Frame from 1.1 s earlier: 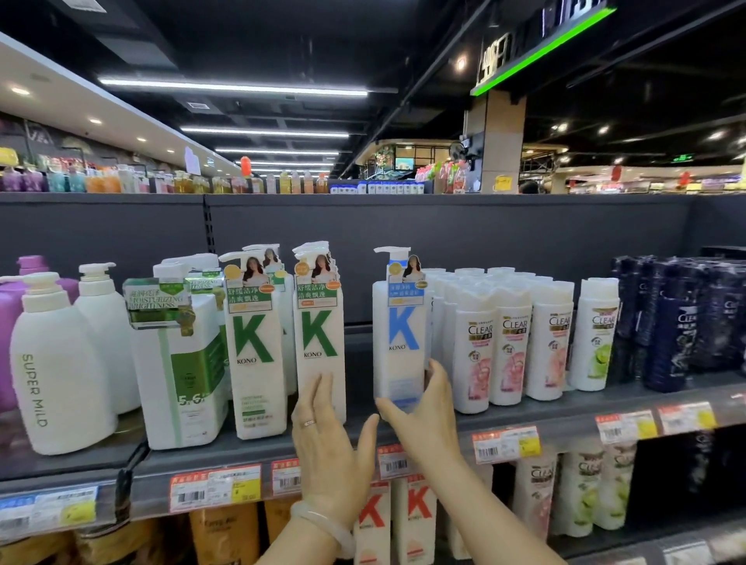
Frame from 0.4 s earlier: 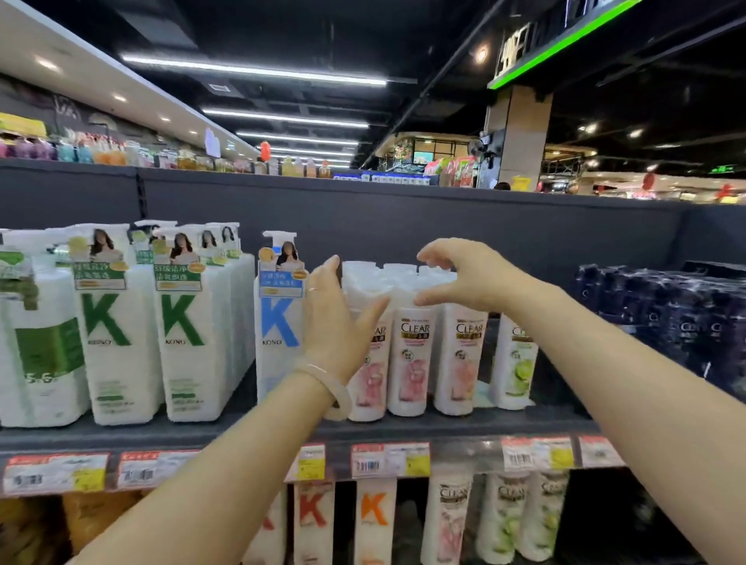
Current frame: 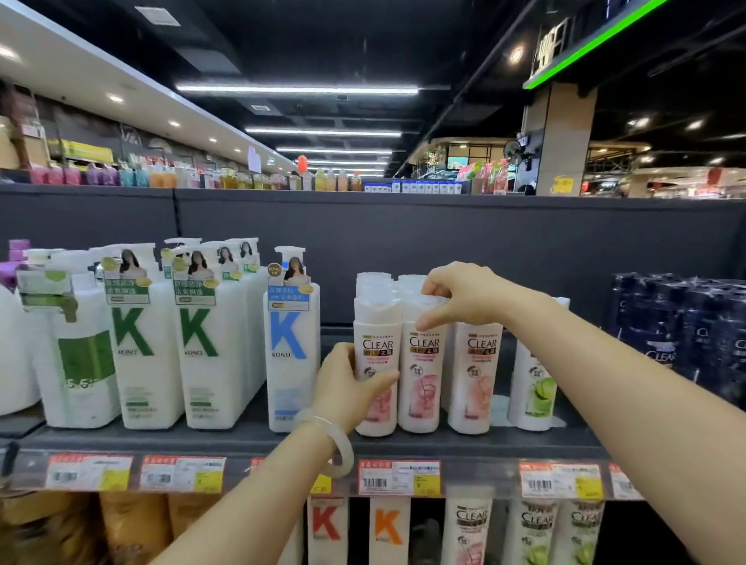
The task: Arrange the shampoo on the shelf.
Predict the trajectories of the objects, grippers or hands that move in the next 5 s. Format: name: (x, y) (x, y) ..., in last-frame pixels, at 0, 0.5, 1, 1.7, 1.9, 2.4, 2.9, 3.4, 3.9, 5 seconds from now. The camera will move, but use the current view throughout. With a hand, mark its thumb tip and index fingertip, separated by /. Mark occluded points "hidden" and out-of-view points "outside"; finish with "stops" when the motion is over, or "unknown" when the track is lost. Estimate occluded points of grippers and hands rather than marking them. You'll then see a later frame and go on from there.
white Clear shampoo bottle with lime label: (536, 367) (536, 367) (536, 367) (536, 367) (536, 367) (541, 366) (545, 371) (551, 359) stops
navy Clear men's shampoo bottle: (640, 378) (640, 378) (640, 378) (640, 378) (640, 378) (640, 378) (640, 378) (640, 378) (657, 376) (653, 375)
left hand: (395, 372)/(373, 352) (386, 370)/(376, 352) (397, 364)/(364, 321) (444, 318)/(419, 281) (453, 320)/(429, 284) (481, 320)/(464, 290) (504, 334)/(487, 307) (635, 379)/(624, 334) (662, 396)/(589, 343) (702, 425)/(633, 378)
right hand: (408, 325)/(419, 295) (415, 328)/(423, 302) (467, 315)/(466, 288) (471, 323)/(474, 303) (486, 284)/(488, 269) (534, 331)/(524, 314) (539, 332)/(525, 315) (652, 338)/(622, 298) (648, 339)/(627, 312) outside

